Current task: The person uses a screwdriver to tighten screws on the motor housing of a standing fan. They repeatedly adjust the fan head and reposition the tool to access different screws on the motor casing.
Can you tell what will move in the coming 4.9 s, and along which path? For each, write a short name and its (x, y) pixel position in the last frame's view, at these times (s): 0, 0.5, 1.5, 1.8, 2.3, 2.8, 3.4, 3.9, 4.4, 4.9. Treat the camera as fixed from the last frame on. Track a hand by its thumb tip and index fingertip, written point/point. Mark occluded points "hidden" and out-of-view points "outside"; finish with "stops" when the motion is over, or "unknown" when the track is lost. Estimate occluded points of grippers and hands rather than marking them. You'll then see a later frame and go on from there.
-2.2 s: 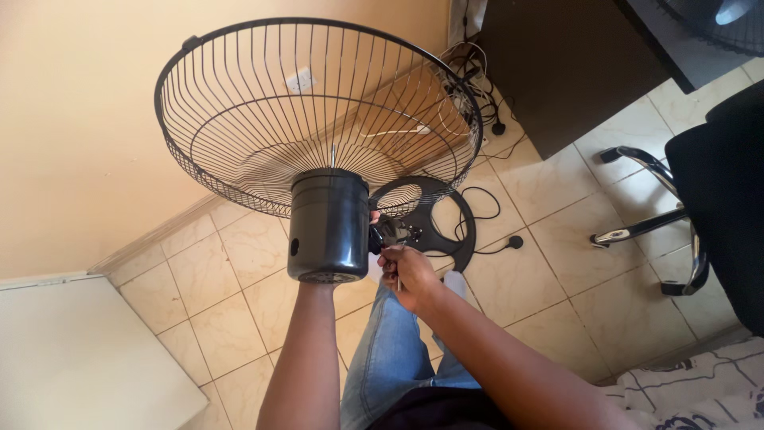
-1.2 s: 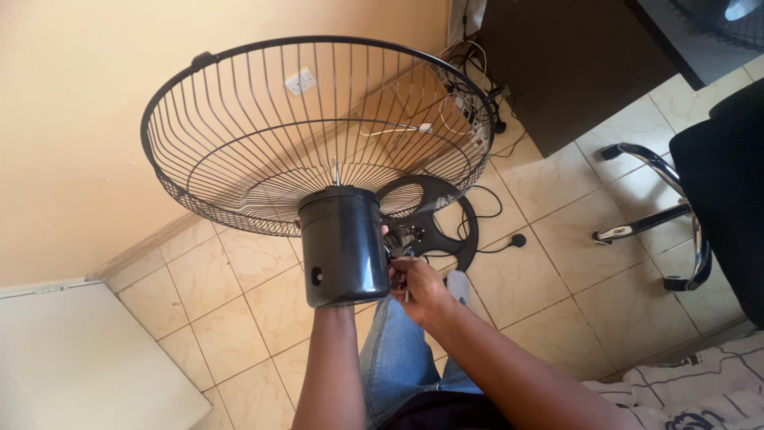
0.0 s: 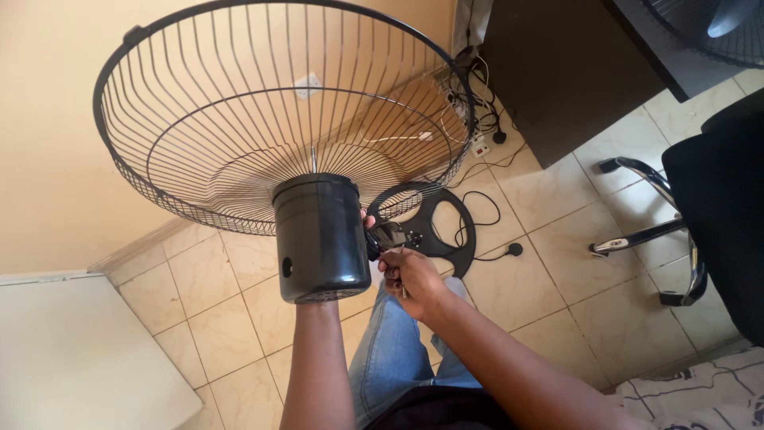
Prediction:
small screwdriver: (401, 285) (399, 287) (404, 280) (405, 283) (405, 281) (398, 285) (395, 286) (397, 283) (412, 272) hidden
left hand: (308, 211)/(339, 199) (304, 213)/(341, 202) (344, 224)/(354, 213) (313, 231)/(331, 222) (266, 216)/(315, 209) (276, 218)/(315, 213) (285, 219)/(320, 213) (273, 219)/(308, 213) (273, 221)/(312, 211) (277, 220)/(320, 215)
right hand: (386, 256)/(388, 257) (383, 256)/(386, 258) (382, 258)/(386, 255) (383, 259)/(386, 258) (384, 257)/(386, 258) (379, 259)/(380, 262) (379, 255)/(384, 260) (378, 254)/(382, 258) (398, 255)/(388, 258) (373, 228)/(393, 250)

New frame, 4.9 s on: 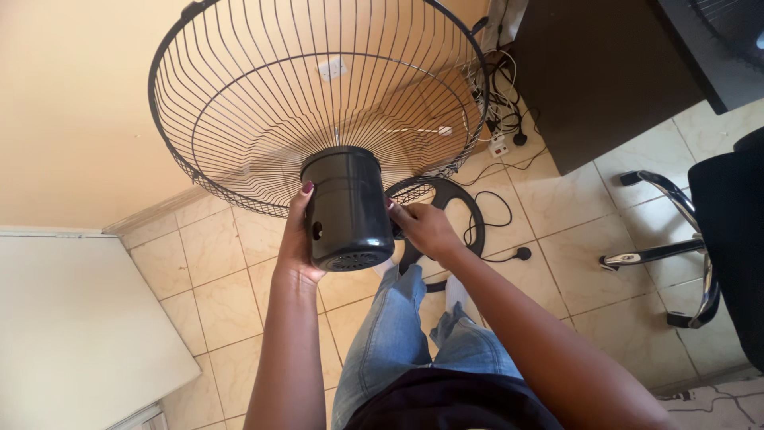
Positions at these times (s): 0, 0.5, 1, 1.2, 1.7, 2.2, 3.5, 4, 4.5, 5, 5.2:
black standing fan: (345, 198) (351, 202) (352, 199) (351, 200) (337, 193) (335, 185) (296, 173) (288, 175) (288, 178) (289, 177) (291, 171)
left hand: (305, 184)/(343, 186) (312, 188)/(347, 187) (314, 183)/(352, 188) (311, 185)/(352, 188) (285, 182)/(334, 183) (300, 212)/(323, 199) (429, 232)/(421, 222) (421, 237)/(419, 228) (423, 237)/(422, 228) (428, 238)/(425, 232) (429, 238)/(425, 236)
right hand: (393, 206)/(409, 230) (394, 209)/(402, 216) (396, 209)/(402, 219) (399, 210)/(403, 222) (446, 234)/(443, 245) (439, 240)/(439, 246) (430, 239)/(437, 228) (429, 240)/(433, 233) (428, 237)/(432, 237) (434, 232)/(429, 242) (438, 228)/(428, 238)

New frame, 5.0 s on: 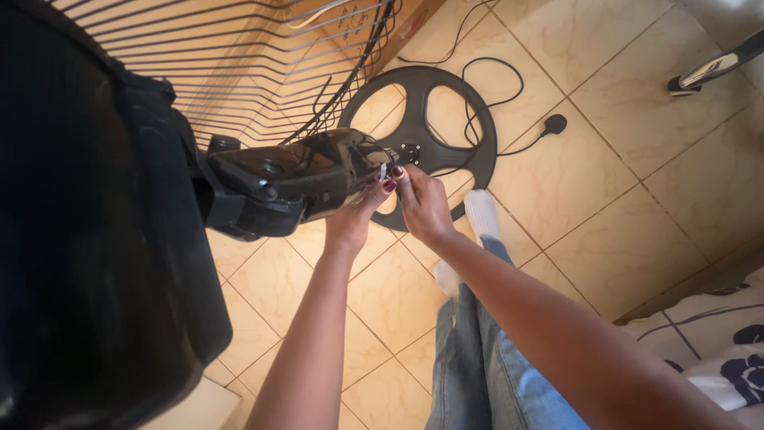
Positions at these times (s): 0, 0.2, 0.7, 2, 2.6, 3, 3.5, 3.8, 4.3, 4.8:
black standing fan: (95, 203) (96, 190) (94, 190) (101, 179) (106, 181) (101, 166) (92, 160) (96, 155) (97, 172) (104, 180)
right hand: (398, 170)/(399, 186) (402, 161)/(396, 178) (400, 162)/(409, 184) (397, 175)/(403, 175) (408, 160)/(396, 189) (409, 157)/(402, 187) (402, 179)/(403, 159) (402, 179)/(403, 157) (399, 177)/(400, 169) (401, 177)/(402, 169)

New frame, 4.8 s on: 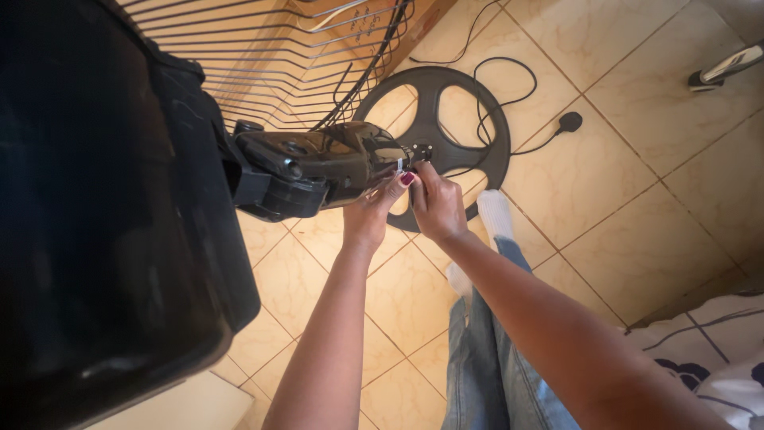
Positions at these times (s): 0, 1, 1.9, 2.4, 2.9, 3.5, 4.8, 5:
black standing fan: (117, 179) (117, 184) (124, 192) (123, 196) (117, 181) (23, 103) (146, 198) (160, 209)
left hand: (405, 180)/(401, 172) (407, 183)/(407, 175) (406, 180)/(405, 173) (407, 183)/(404, 177) (401, 193)/(394, 184) (248, 304)/(233, 262) outside/(42, 232) outside/(70, 232)
right hand: (414, 176)/(415, 168) (423, 158)/(410, 189) (420, 164)/(411, 191) (422, 163)/(412, 195) (417, 169)/(413, 195) (419, 250)/(423, 269) (68, 186)/(180, 229) (82, 198)/(217, 263)

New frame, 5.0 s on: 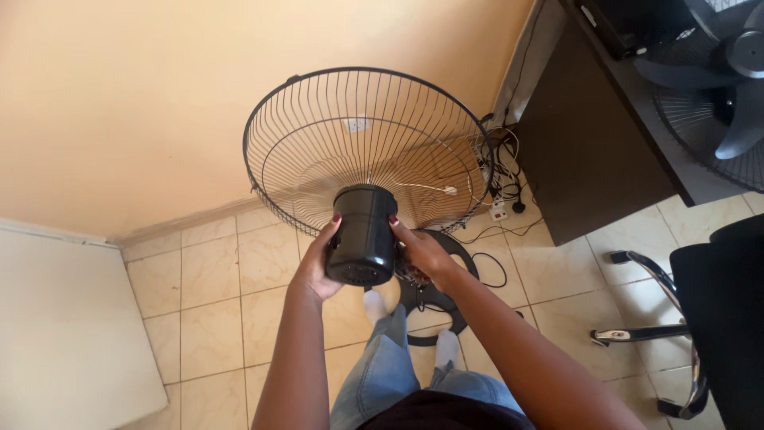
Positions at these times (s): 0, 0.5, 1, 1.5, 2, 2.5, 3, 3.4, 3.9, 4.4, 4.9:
black standing fan: (362, 227) (364, 231) (365, 232) (366, 233) (367, 232) (364, 230) (358, 233) (357, 234) (357, 236) (359, 240) (361, 243)
left hand: (333, 216)/(358, 219) (322, 223)/(364, 226) (325, 221)/(363, 222) (330, 222)/(365, 224) (329, 220)/(366, 223) (330, 215)/(364, 219) (316, 220)/(355, 219) (311, 218)/(362, 217) (311, 220)/(367, 222) (320, 218)/(365, 215) (325, 219)/(365, 217)
right hand: (396, 218)/(400, 255) (388, 225)/(396, 254) (389, 224)/(396, 254) (391, 224)/(398, 252) (394, 220)/(395, 254) (387, 215)/(385, 252) (413, 254)/(425, 267) (395, 268)/(398, 281) (392, 263)/(403, 281) (391, 267)/(399, 280) (393, 269)/(398, 282)

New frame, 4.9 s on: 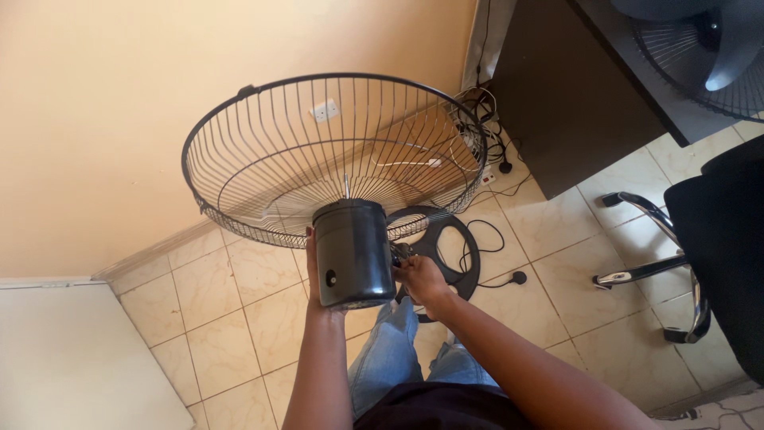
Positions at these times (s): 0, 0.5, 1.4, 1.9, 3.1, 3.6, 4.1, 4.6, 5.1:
black standing fan: (352, 245) (370, 254) (356, 248) (357, 249) (357, 249) (351, 240) (357, 247) (364, 251) (352, 247)
left hand: (307, 231)/(350, 221) (319, 241)/(360, 228) (310, 238)/(347, 225) (314, 241)/(345, 225) (314, 241)/(346, 224) (308, 231)/(348, 219) (312, 237)/(349, 225) (321, 242)/(344, 222) (307, 244)/(341, 227)
right hand: (390, 267)/(396, 279) (406, 263)/(396, 269) (395, 266)/(399, 276) (394, 261)/(397, 273) (398, 263)/(401, 270) (396, 260)/(399, 270) (399, 264)/(400, 272) (398, 265)/(399, 269) (391, 269)/(394, 271)

